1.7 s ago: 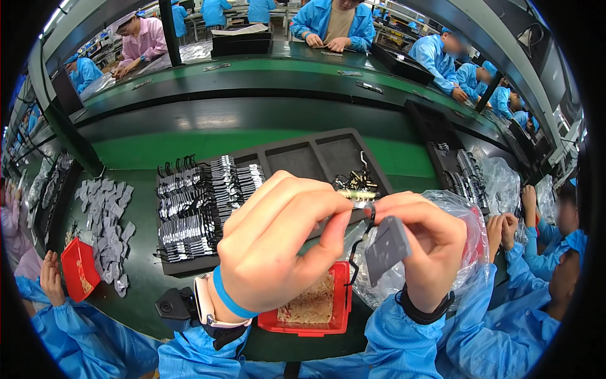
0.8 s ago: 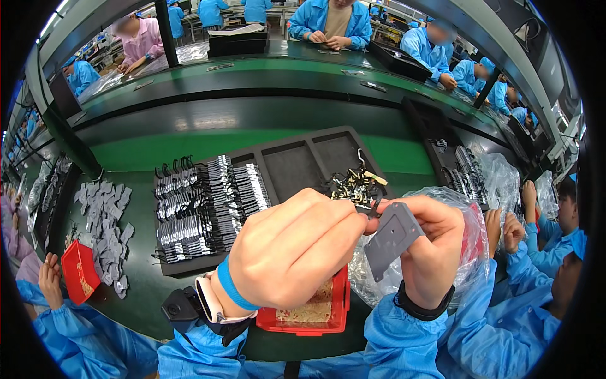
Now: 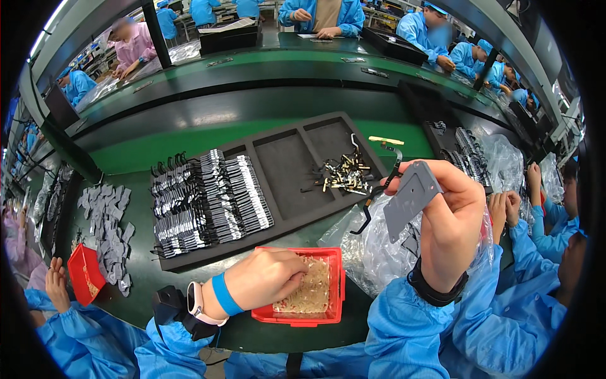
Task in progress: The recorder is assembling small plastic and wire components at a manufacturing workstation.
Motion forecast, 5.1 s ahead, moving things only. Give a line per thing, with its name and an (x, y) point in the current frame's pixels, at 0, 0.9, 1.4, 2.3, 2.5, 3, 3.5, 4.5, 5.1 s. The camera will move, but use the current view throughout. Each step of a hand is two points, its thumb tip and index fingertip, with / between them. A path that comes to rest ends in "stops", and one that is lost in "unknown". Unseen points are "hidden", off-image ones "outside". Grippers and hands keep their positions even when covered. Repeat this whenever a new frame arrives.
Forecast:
gray plastic plate: (411, 199) (357, 231) (315, 199) (333, 215) (327, 218) (293, 217) (296, 219) (363, 218) (370, 210)
black flex cable: (389, 178) (347, 247) (318, 216) (347, 224) (352, 204) (316, 201) (320, 200) hidden hidden
left hand: (299, 278)/(303, 270) (316, 227)/(357, 241) (310, 208)/(306, 196) (315, 231)/(308, 207) (322, 250)/(315, 215) (317, 236)/(296, 212) (324, 231)/(297, 217) (328, 232)/(329, 214) (337, 241)/(333, 207)
right hand: (415, 178)/(403, 163) (360, 230)/(368, 216) (352, 244)/(355, 209) (343, 236)/(351, 216) (343, 244)/(351, 221) (315, 249)/(322, 225) (319, 249)/(331, 222) (349, 224)/(377, 182) (363, 213)/(366, 195)

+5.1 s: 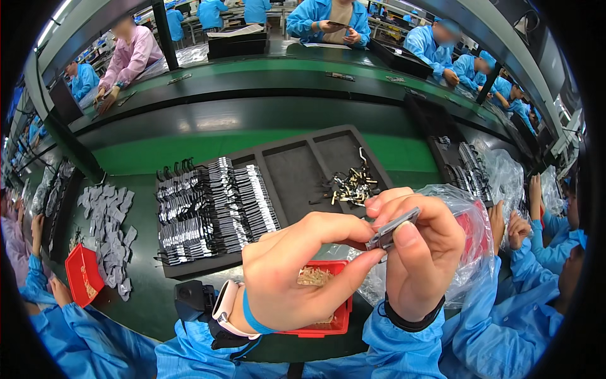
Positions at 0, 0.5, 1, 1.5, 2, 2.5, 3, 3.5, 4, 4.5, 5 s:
gray plastic plate: (393, 228) (381, 233) (377, 234) (371, 224) (367, 227) (367, 240) (370, 236) (373, 232) (381, 235) (397, 236) (387, 245)
black flex cable: hidden (368, 255) (375, 252) (380, 251) (364, 258) (370, 248) (376, 238) (382, 227) (389, 231) (402, 232) (407, 220)
left hand: (359, 256)/(359, 225) (345, 246)/(351, 230) (314, 218)/(321, 215) (321, 254)/(325, 246) (341, 247)/(346, 217) (338, 244)/(347, 226) (320, 251)/(355, 229) (350, 244)/(354, 214) (344, 242)/(354, 228) (355, 254)/(367, 241) (363, 270)/(364, 244)
right hand: (387, 231)/(391, 214) (370, 236)/(372, 220) (374, 236)/(373, 217) (380, 222)/(376, 204) (356, 238)/(360, 219) (353, 248)/(357, 235) (364, 250)/(357, 240) (366, 236)/(375, 217) (366, 239)/(378, 223) (374, 245)/(380, 228) (412, 230)/(389, 219)

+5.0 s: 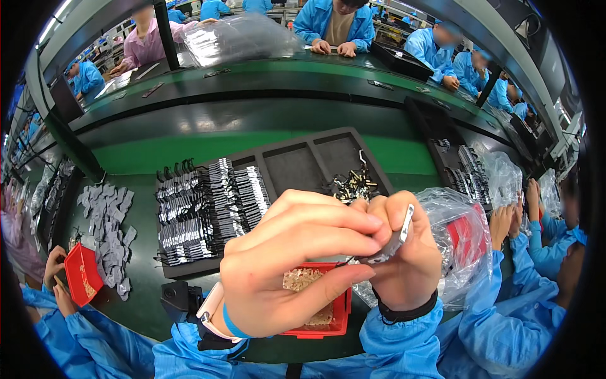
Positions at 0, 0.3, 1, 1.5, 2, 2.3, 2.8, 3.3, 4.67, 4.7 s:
gray plastic plate: (386, 248) (376, 242) (306, 176) hidden hidden hidden hidden hidden hidden hidden
black flex cable: (406, 224) (389, 223) (313, 170) hidden hidden hidden hidden hidden hidden hidden
left hand: (362, 273)/(364, 248) (362, 274)/(350, 253) (283, 191)/(283, 177) (247, 157)/(248, 152) (243, 161)/(244, 158) (246, 162)/(247, 160) (246, 165)/(248, 162) (247, 166)/(251, 162) (330, 206)/(324, 200) (331, 207)/(325, 200)
right hand: (411, 234)/(388, 223) (395, 229)/(376, 227) (352, 208)/(370, 148) (448, 183)/(448, 136) (453, 184)/(449, 141) (450, 181)/(445, 140) (449, 178)/(442, 142) (449, 177)/(442, 144) (345, 197)/(343, 191) (345, 196)/(344, 191)

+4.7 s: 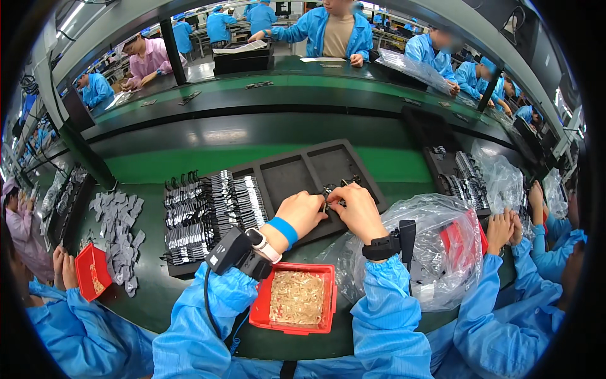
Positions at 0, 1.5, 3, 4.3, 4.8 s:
gray plastic plate: hidden hidden (402, 255) (306, 210) (309, 210)
black flex cable: (327, 199) (310, 177) (256, 163) hidden (320, 191)
left hand: (323, 214)/(318, 208) (298, 175)/(297, 176) (239, 165)/(252, 163) (295, 210)/(303, 192) (291, 217)/(302, 197)
right hand: (336, 204)/(335, 200) (355, 213)/(354, 193) (396, 265)/(398, 244) (342, 183)/(339, 172) (310, 206)/(300, 185)

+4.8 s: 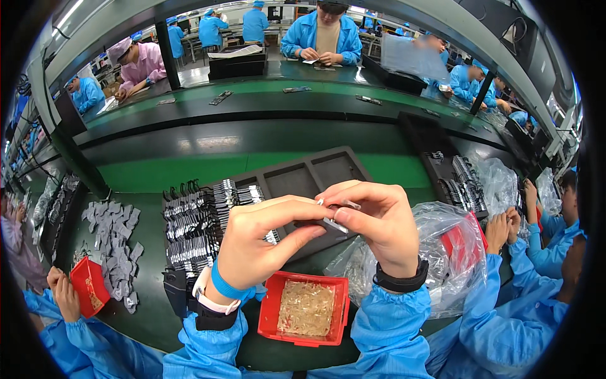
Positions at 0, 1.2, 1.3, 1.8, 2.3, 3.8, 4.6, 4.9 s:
gray plastic plate: (333, 224) (318, 209) (318, 209) (318, 254) (313, 284) (309, 233) (312, 244) (315, 243)
black flex cable: (345, 204) (337, 219) (336, 224) (377, 227) (399, 206) (338, 245) (340, 251) (343, 251)
left hand: (314, 231)/(327, 210) (310, 217)/(314, 212) (311, 219)/(312, 213) (309, 249)/(312, 243) (307, 274)/(310, 271) (316, 239)/(318, 212) (315, 246)/(323, 226) (319, 248)/(313, 188)
right hand: (334, 219)/(324, 199) (334, 220)/(330, 209) (335, 220)/(329, 209) (363, 224)/(359, 209) (377, 205)/(382, 191) (334, 240)/(332, 228) (330, 246)/(329, 236) (332, 252)/(330, 239)

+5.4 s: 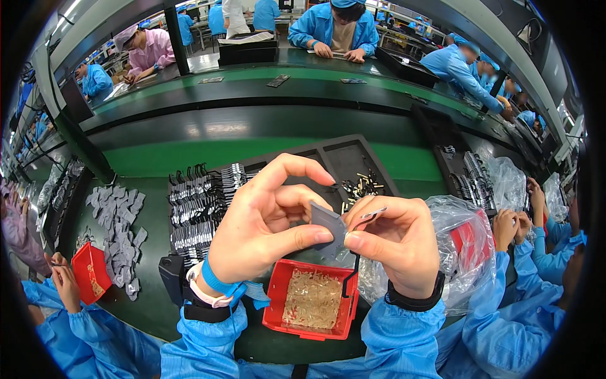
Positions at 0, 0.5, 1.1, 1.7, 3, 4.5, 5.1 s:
gray plastic plate: (328, 230) (326, 228) (324, 231) (329, 204) (360, 247) (359, 259) (350, 266)
black flex cable: (357, 237) (352, 219) (353, 237) (347, 185) (346, 211) (339, 212) (344, 216)
left hand: (333, 236)/(317, 172) (323, 235)/(322, 168) (324, 239)/(319, 178) (322, 220)/(298, 160) (323, 218)/(333, 209) (301, 215)/(314, 200) (316, 224)/(327, 211)
right hand: (345, 243)/(345, 229) (347, 243)/(345, 227) (345, 248)/(346, 232) (353, 215)/(360, 197) (357, 232)/(355, 213) (353, 233)/(354, 219) (350, 239)/(348, 231)

